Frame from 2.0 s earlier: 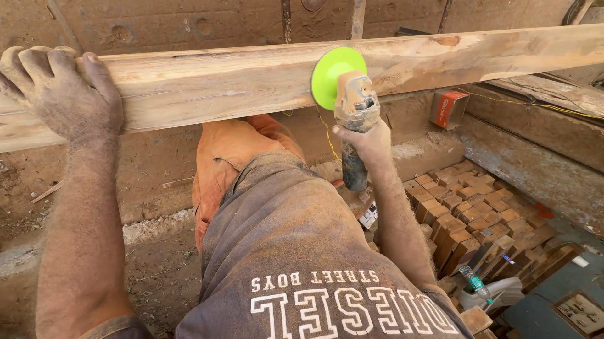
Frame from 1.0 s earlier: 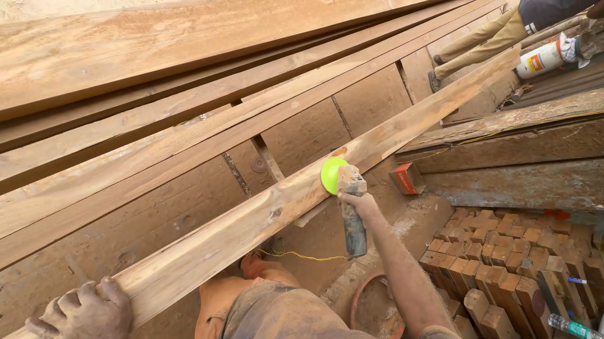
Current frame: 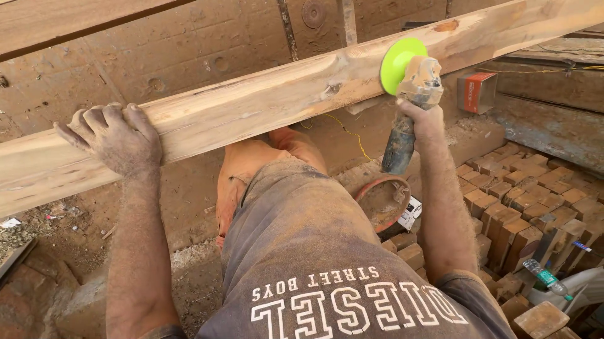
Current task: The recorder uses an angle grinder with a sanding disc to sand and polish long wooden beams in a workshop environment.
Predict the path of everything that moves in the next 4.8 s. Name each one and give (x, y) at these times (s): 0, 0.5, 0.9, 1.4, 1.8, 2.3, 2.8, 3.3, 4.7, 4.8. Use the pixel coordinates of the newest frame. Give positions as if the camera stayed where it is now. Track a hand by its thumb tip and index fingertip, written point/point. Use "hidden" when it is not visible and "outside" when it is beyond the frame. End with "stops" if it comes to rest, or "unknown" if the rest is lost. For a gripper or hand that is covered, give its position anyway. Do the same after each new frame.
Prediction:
angle grinder with green sanding disc: (416, 96) (337, 118) (427, 92) (402, 117) (347, 142) (404, 106) (343, 151) (371, 134) (369, 125) (375, 124)
long pale wooden beam with knots: (328, 81) (291, 96) (323, 89) (328, 83) (322, 82) (319, 88) (323, 86) (319, 95) stops
left hand: (130, 119)/(124, 118) (116, 125)/(110, 125) (121, 127)/(114, 127) (115, 122)/(111, 119) (120, 128)/(115, 128) (119, 132)/(114, 132) (117, 129)/(111, 129) (117, 133)/(113, 133) (113, 130)/(106, 126) (117, 128)/(109, 126)
right hand: (402, 102)/(406, 94) (322, 139)/(333, 124) (414, 94)/(416, 94) (386, 127)/(392, 119) (333, 157)/(345, 143) (389, 115)/(393, 106) (328, 166)/(341, 150) (356, 148)/(362, 137) (353, 139)/(359, 131) (360, 136)/(364, 128)

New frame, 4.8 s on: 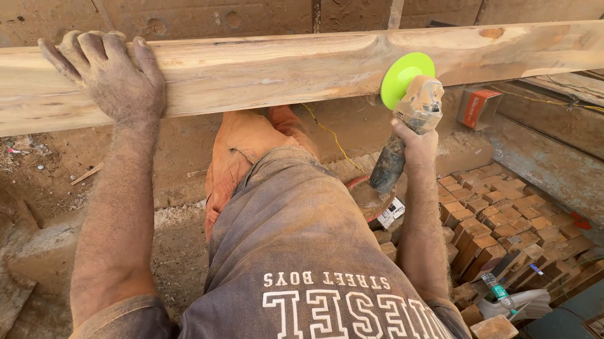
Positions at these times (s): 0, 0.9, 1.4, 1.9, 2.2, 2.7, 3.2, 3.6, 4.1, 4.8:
angle grinder with green sanding disc: (415, 114) (418, 132) (417, 115) (410, 89) (350, 108) (422, 120) (445, 156) (508, 127) (542, 94) (526, 36)
long pale wooden beam with knots: (363, 64) (361, 60) (346, 58) (353, 47) (360, 51) (311, 46) (355, 35) (371, 45) stops
left hand: (134, 59)/(125, 56) (130, 60)/(124, 60) (119, 21)/(80, 8) (136, 30)/(105, 28) (134, 53)/(113, 44) (59, 43)/(1, 29) (324, 38)/outside (342, 34)/outside (332, 61)/(299, 31) (431, 100)/(397, 81)
right hand: (395, 123)/(400, 116) (410, 135)/(410, 127) (399, 126)/(406, 117) (392, 108)/(395, 96) (337, 128)/(353, 109) (414, 125)/(408, 120) (444, 160)/(432, 154) (512, 132)/(490, 124) (545, 103)/(516, 94) (526, 47)/(500, 42)

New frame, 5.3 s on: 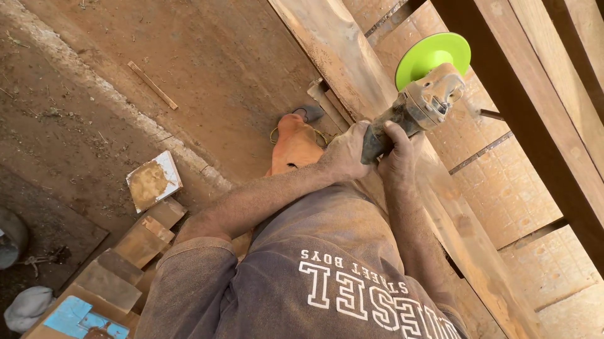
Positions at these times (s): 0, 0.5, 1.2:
angle grinder with green sanding disc: (417, 105) (325, 85) outside
long pale wooden beam with knots: (359, 75) (359, 75) outside
left hand: (375, 162)/(367, 122) (318, 125)/(303, 105) (212, 15)/outside
right hand: (392, 122)/(403, 111) (311, 123)/(335, 101) (407, 83)/(415, 89)

